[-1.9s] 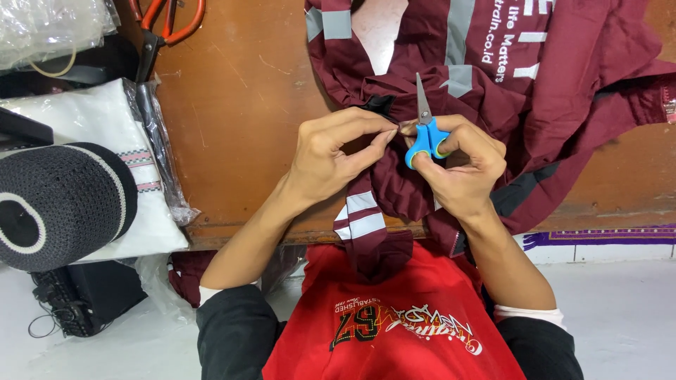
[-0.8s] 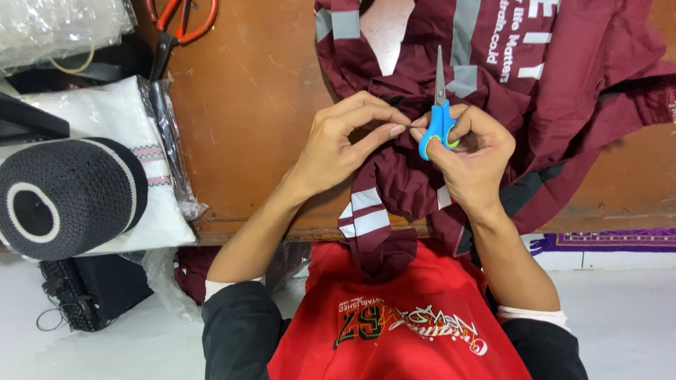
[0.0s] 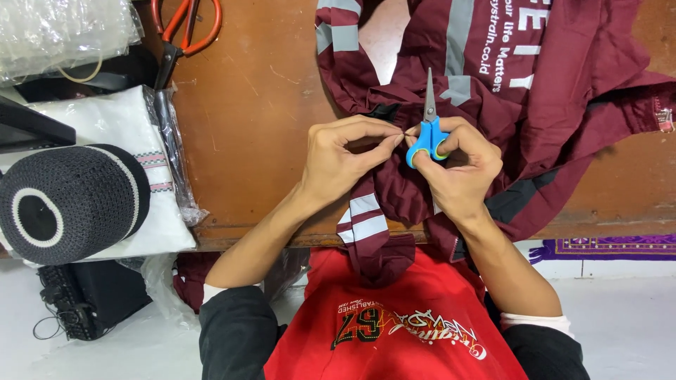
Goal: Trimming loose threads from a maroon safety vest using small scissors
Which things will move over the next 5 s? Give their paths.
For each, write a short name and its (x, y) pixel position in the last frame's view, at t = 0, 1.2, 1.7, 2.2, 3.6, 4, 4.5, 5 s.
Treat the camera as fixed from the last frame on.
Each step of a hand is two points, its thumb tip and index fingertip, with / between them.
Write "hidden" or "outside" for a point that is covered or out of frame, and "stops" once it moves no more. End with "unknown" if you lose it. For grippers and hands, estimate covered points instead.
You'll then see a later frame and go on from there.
small blue-handled scissors: (430, 122) (471, 115) (438, 179) (431, 174) (443, 168) (437, 178) stops
maroon safety vest: (481, 118) (474, 119) (470, 119) stops
right hand: (414, 142)/(438, 159) (429, 145)/(454, 148) (440, 208)/(440, 220) (445, 195)/(439, 219) (439, 200)/(443, 212) (451, 202)/(451, 223) stops

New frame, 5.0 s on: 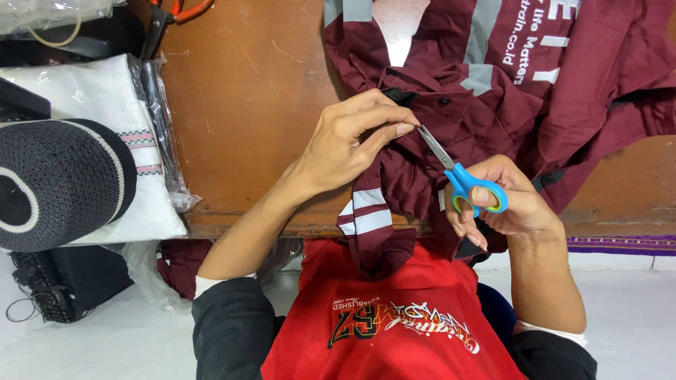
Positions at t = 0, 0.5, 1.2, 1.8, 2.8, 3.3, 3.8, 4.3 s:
small blue-handled scissors: (456, 171) (457, 170) (453, 170) (450, 168) (440, 166) (431, 172) stops
right hand: (474, 195)/(465, 219) (474, 192)/(468, 217) (475, 194)/(471, 216) (469, 194)/(460, 212) (445, 198)/(444, 199) (432, 209)/(434, 189) (432, 192)/(443, 183) (431, 194)/(444, 186)

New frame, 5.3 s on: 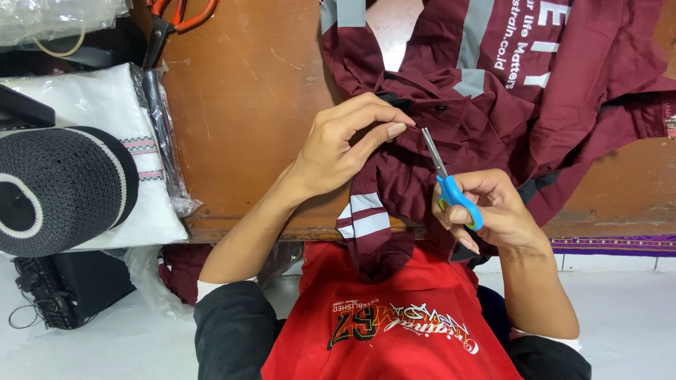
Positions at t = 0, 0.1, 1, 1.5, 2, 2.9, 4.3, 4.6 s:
small blue-handled scissors: (446, 179) (444, 183) (439, 180) (438, 177) (442, 179) (436, 105) stops
right hand: (447, 214)/(449, 219) (449, 215)/(447, 221) (451, 207)/(444, 223) (448, 205)/(441, 216) (441, 213)/(444, 214) (422, 135)/(449, 150) (425, 132)/(448, 150) (426, 131)/(445, 149)

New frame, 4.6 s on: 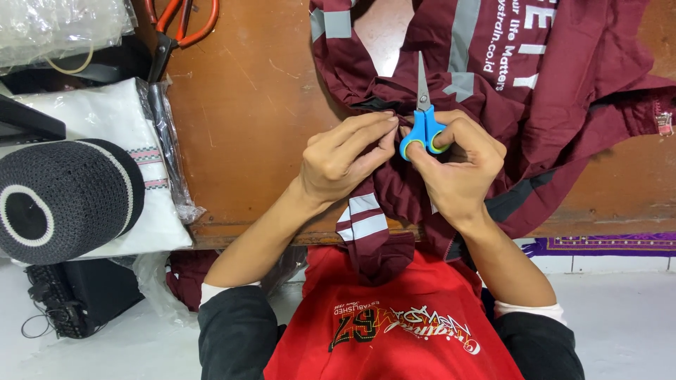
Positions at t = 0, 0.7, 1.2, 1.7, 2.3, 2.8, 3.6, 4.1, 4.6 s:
small blue-handled scissors: (425, 111) (421, 112) (420, 112) (449, 142) (419, 167) (417, 169) (433, 163) (430, 116) (436, 122)
left hand: (392, 126)/(395, 124) (394, 126)/(395, 120) (390, 122)/(391, 121) (389, 122)/(388, 116) (389, 121)/(390, 119) (388, 122)/(389, 120) (386, 121)/(386, 117) (321, 52)/(322, 51) outside
right hand: (419, 134)/(437, 151) (417, 135)/(437, 153) (417, 135)/(437, 153) (410, 164)/(445, 168) (413, 199)/(427, 213) (412, 199)/(424, 210) (420, 192)/(435, 203) (422, 145)/(444, 156) (425, 149)/(450, 161)

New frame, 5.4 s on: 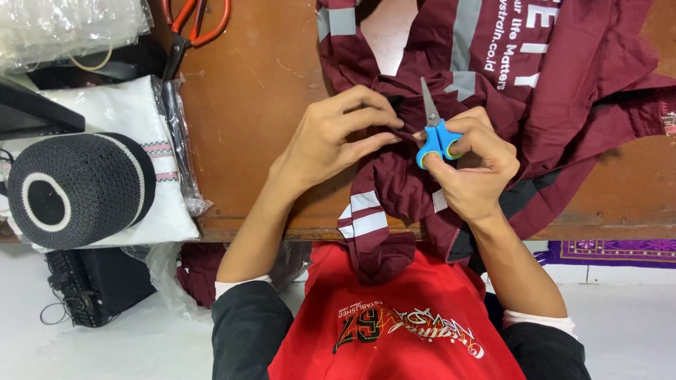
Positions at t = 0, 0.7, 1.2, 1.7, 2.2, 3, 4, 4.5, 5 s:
small blue-handled scissors: (435, 126) (428, 129) (428, 125) (430, 113) (428, 113) (428, 110) (420, 116) (426, 110) (424, 111)
left hand: (396, 136)/(399, 124) (399, 126)/(396, 136) (397, 133)/(396, 137) (398, 129)/(400, 129) (398, 128)/(399, 127) (396, 124)/(398, 126) (397, 129)/(397, 122) (395, 127)/(396, 119) (397, 118)/(400, 118)
right hand: (426, 144)/(452, 162) (414, 146)/(441, 158) (419, 138)/(445, 159) (426, 130)/(446, 152) (420, 125)/(440, 152) (419, 122)/(439, 150) (420, 128)/(435, 156) (414, 120)/(438, 149) (418, 123)/(436, 149)

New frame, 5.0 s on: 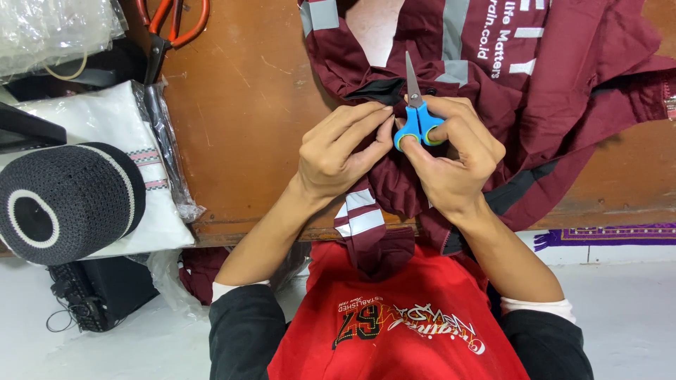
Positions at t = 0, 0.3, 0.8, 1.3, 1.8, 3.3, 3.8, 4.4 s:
small blue-handled scissors: (416, 106) (414, 106) (419, 102) (426, 100) (428, 101) (427, 165) (430, 164) (434, 157)
left hand: (389, 114)/(392, 115) (386, 113)/(387, 113) (385, 116)/(385, 114) (395, 132)/(386, 105) (385, 131)/(391, 124) (376, 148)/(386, 143) stops
right hand: (411, 119)/(431, 145) (412, 122)/(430, 146) (407, 118)/(435, 144) (407, 132)/(436, 144) (401, 139)/(437, 146) (446, 190)/(467, 178) (450, 190)/(470, 176) (448, 176)/(474, 168)

